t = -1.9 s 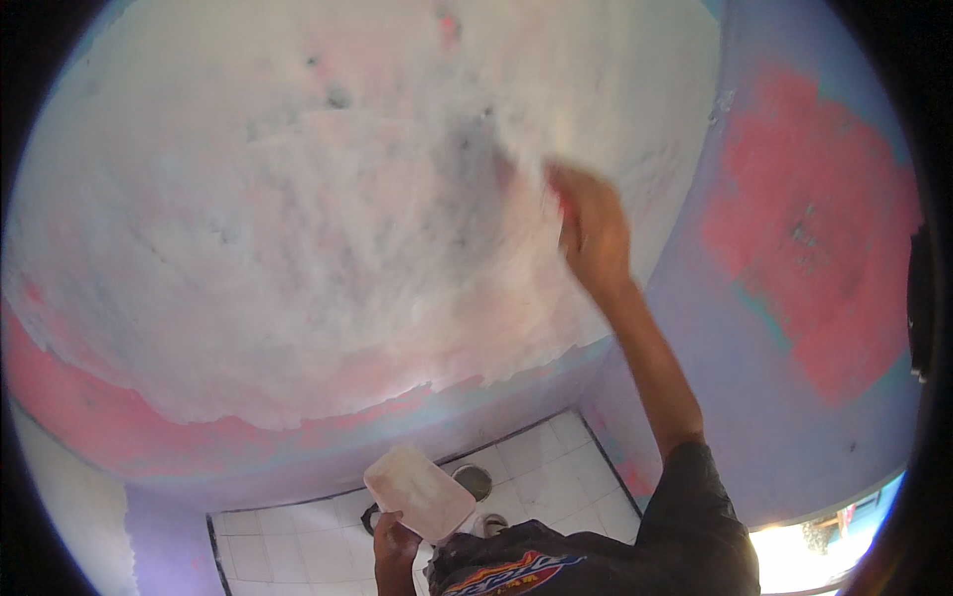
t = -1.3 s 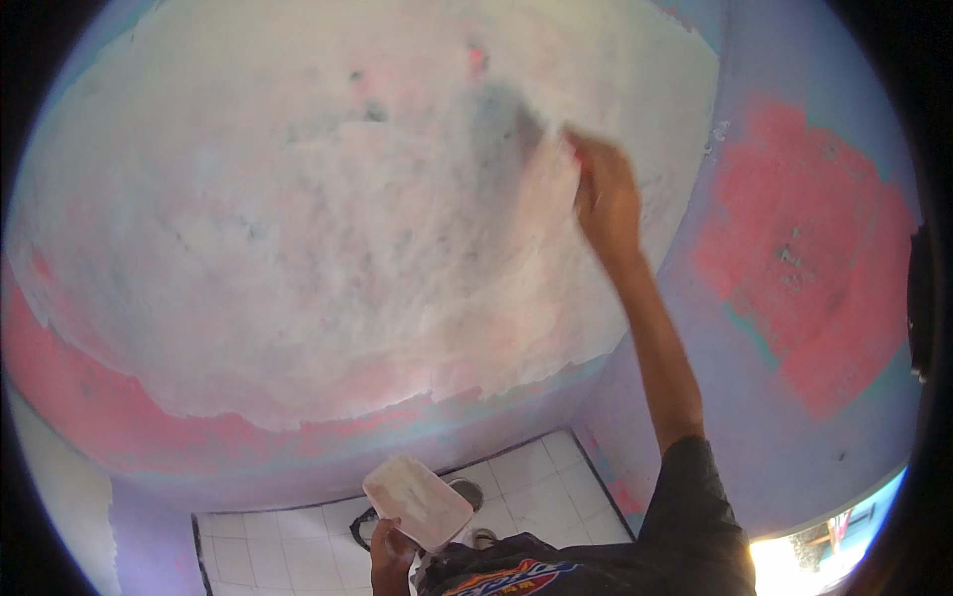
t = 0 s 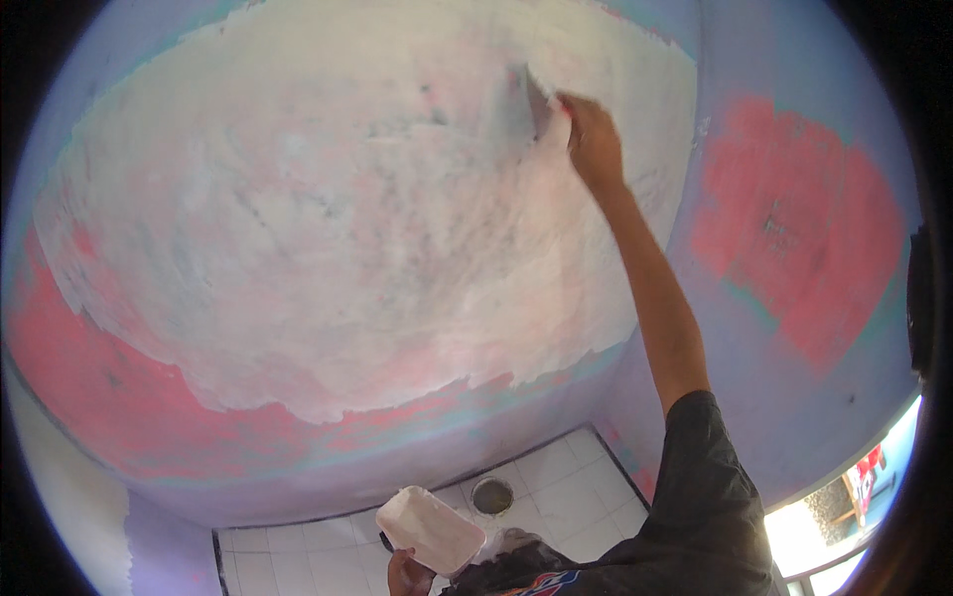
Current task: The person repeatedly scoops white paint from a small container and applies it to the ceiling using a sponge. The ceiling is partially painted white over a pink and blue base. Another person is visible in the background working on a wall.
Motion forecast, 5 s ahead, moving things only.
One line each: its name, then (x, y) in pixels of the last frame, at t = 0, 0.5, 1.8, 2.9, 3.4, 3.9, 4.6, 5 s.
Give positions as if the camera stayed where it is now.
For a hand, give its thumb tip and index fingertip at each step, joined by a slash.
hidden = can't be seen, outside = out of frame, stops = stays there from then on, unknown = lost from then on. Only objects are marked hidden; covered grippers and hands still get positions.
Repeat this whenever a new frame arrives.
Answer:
rectangular plastic tub: (430, 530) (432, 530) (434, 524) (494, 515) (501, 509) (519, 498) stops
red putty scraper: (546, 106) (535, 79) (452, 267) (556, 229) (578, 239) (561, 240) (598, 102) (578, 224)
left hand: (406, 549)/(413, 531) (411, 552)/(416, 529) (412, 547)/(418, 521) (477, 541)/(472, 515) (484, 533)/(479, 507) (501, 526)/(495, 502) (497, 526)/(487, 502) (503, 533)/(490, 513)
right hand: (572, 126)/(558, 106) (559, 111)/(542, 86) (490, 267)/(466, 249) (585, 227)/(569, 210) (605, 240)/(589, 224) (586, 241)/(568, 225) (625, 128)/(611, 111) (601, 213)/(585, 198)

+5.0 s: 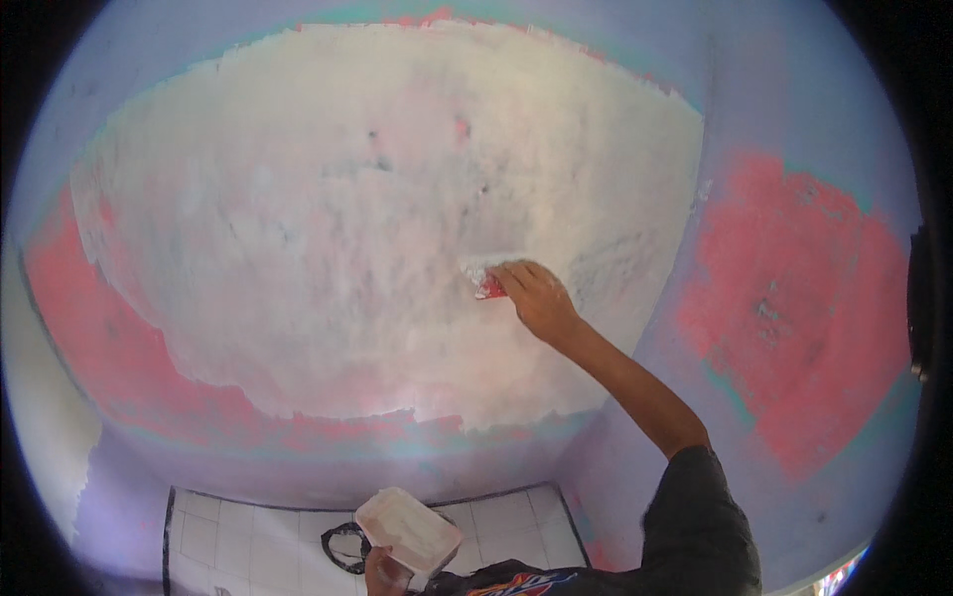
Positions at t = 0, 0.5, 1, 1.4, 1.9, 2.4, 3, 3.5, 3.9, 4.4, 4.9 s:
rectangular plastic tub: (408, 530) (401, 535) (403, 537) (396, 537) (401, 538) (412, 530) (390, 527) (367, 525) (373, 524) (365, 526) (363, 527)
red putty scraper: (488, 277) (463, 231) (445, 254) (506, 128) (561, 74) (511, 54) (469, 82) (423, 187) (393, 257) (416, 197) (389, 119)
left hand: (387, 553)/(386, 534) (402, 576)/(382, 550) (400, 574)/(383, 546) (385, 563)/(378, 538) (381, 551)/(386, 530) (384, 548)/(390, 525) (363, 540)/(372, 522) (338, 532)/(348, 517) (347, 547)/(350, 529) (334, 530)/(352, 519) (336, 532)/(354, 517)
right hand: (516, 268)/(500, 252) (496, 222)/(473, 207) (467, 248)/(452, 231) (531, 143)/(516, 125) (585, 104)/(570, 85) (534, 78)/(519, 61) (496, 103)/(484, 87) (456, 196)/(435, 174) (413, 269)/(399, 247) (444, 209)/(428, 187) (424, 134)/(410, 117)

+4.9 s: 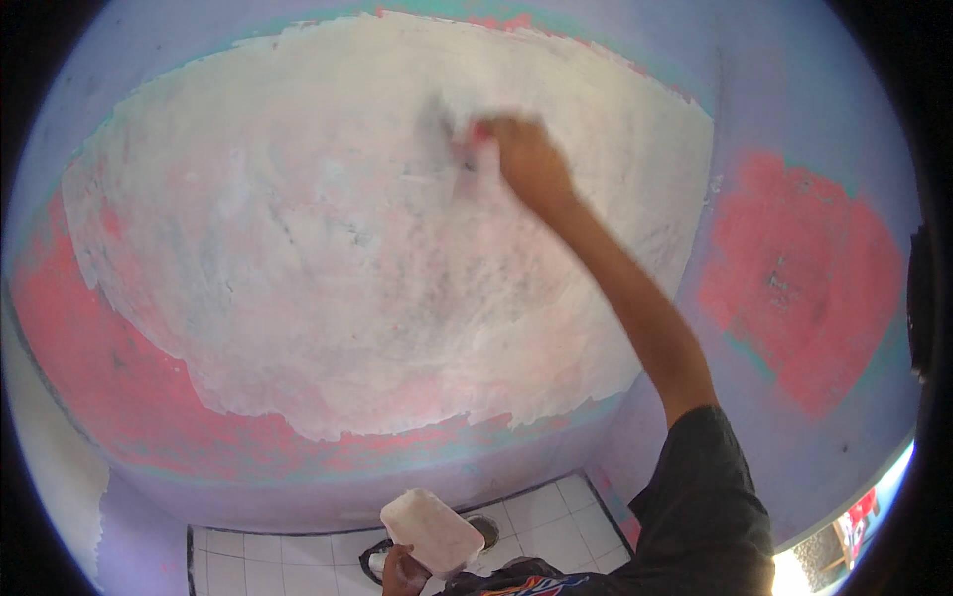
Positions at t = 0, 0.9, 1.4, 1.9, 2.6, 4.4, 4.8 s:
rectangular plastic tub: (432, 533) (435, 531) (435, 522) (444, 489) (443, 502) (451, 518) (443, 514)
red putty scraper: (469, 133) (555, 77) (509, 369) (509, 454) (516, 469) (493, 481) (468, 490)
left hand: (409, 543)/(419, 526) (410, 547)/(417, 526) (407, 536)/(417, 519) (423, 509)/(423, 486) (417, 521)/(420, 500) (438, 518)/(414, 503) (431, 521)/(408, 502)
right hand: (505, 150)/(489, 133) (571, 112)/(554, 89) (515, 374)/(508, 367) (520, 450)/(515, 442) (520, 489)/(516, 482) (507, 483)/(510, 479) (478, 495)/(482, 490)

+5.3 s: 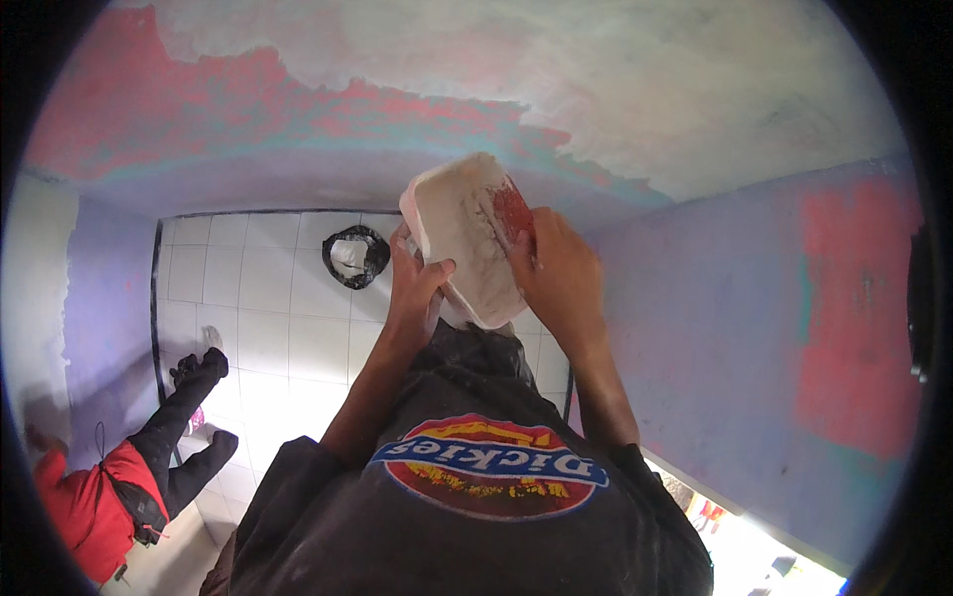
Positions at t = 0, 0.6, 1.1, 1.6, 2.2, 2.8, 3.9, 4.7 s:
rectangular plastic tub: (465, 240) (465, 241) (476, 237) (485, 236) (475, 240) (470, 245) (462, 242) (476, 249)
red putty scraper: (502, 218) (486, 229) (517, 211) (520, 209) (504, 211) (498, 220) (493, 221) (486, 232)
left hand: (450, 264)/(418, 222) (452, 269)/(426, 226) (464, 261)/(451, 215) (475, 259)/(461, 214) (463, 262)/(451, 219) (457, 267)/(443, 227) (453, 275)/(423, 228) (460, 273)/(445, 221)
right hand: (525, 236)/(534, 231) (504, 226)/(507, 223) (527, 221)/(532, 215) (528, 215)/(539, 212) (508, 219)/(515, 211) (506, 225)/(516, 215) (504, 229)/(514, 224) (501, 235)/(505, 224)

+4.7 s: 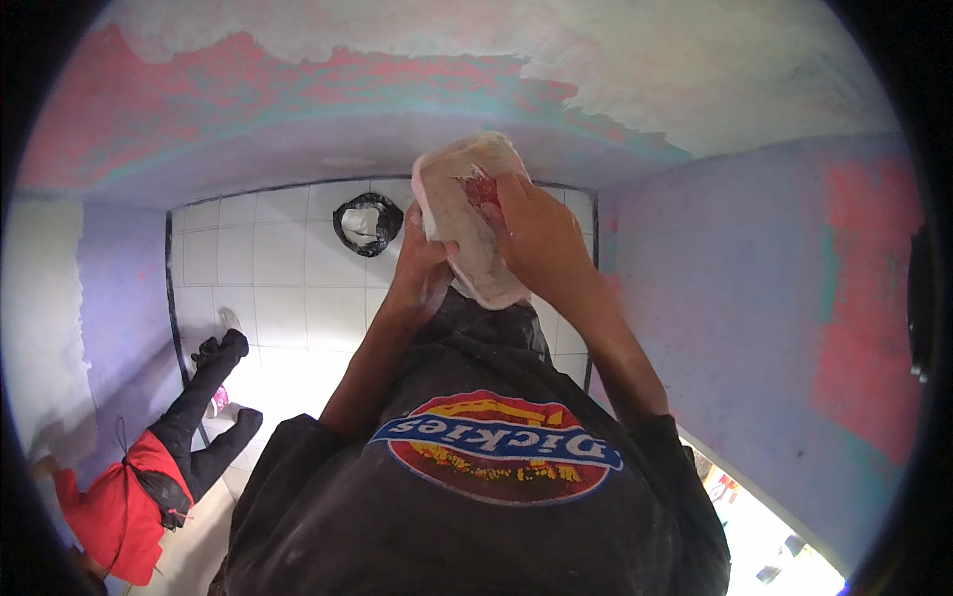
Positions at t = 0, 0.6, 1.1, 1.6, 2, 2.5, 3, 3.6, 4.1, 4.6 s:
rectangular plastic tub: (474, 219) (479, 213) (473, 220) (455, 214) (476, 231) (475, 224) (478, 220) (466, 219) (459, 210) (454, 213)
red putty scraper: (479, 201) (482, 218) (521, 184) (494, 195) (499, 199) (503, 202) (502, 187) (495, 191) (497, 188) (464, 215)
right hand: (495, 204)/(501, 191) (490, 221)/(504, 209) (520, 195)/(534, 186) (496, 196)/(510, 191) (508, 202)/(510, 191) (504, 213)/(507, 202) (504, 192)/(511, 189) (505, 191)/(515, 190) (502, 197)/(510, 192) (476, 219)/(490, 212)

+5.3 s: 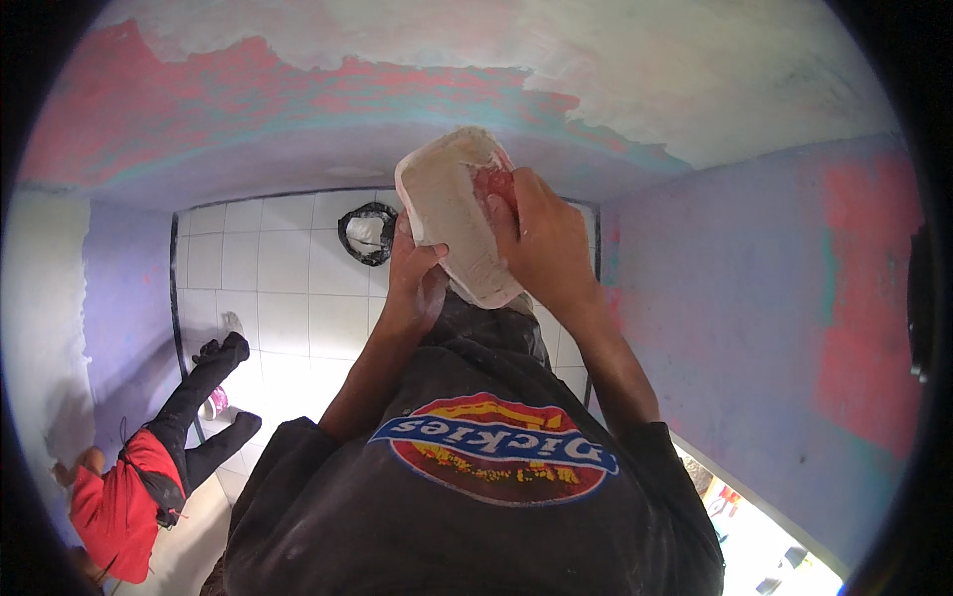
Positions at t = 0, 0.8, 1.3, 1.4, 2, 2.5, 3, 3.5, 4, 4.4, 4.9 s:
rectangular plastic tub: (460, 216) (466, 219) (463, 212) (469, 217) (476, 233) (419, 198) (353, 181) (331, 97) (315, 144) (314, 140) (309, 150)
red putty scraper: (490, 191) (500, 199) (544, 206) (545, 205) (567, 164) outside (511, 32) (394, 91) (440, 60) (474, 59) hidden
left hand: (440, 246)/(435, 195) (450, 247)/(433, 196) (443, 247)/(426, 194) (447, 253)/(428, 192) (446, 262)/(427, 209) (394, 223)/(386, 185) (316, 202)/(323, 169) (286, 133)/(295, 86) (254, 169)/(294, 115) (252, 162)/(289, 119) (253, 163)/(289, 135)
right hand: (491, 199)/(507, 190) (504, 206)/(509, 197) (566, 197)/(558, 187) (566, 197)/(557, 187) (582, 173)/(576, 169) (619, 21)/outside (495, 55)/(505, 27) (432, 74)/(423, 72) (464, 56)/(459, 61) (494, 76)/(497, 73) unknown

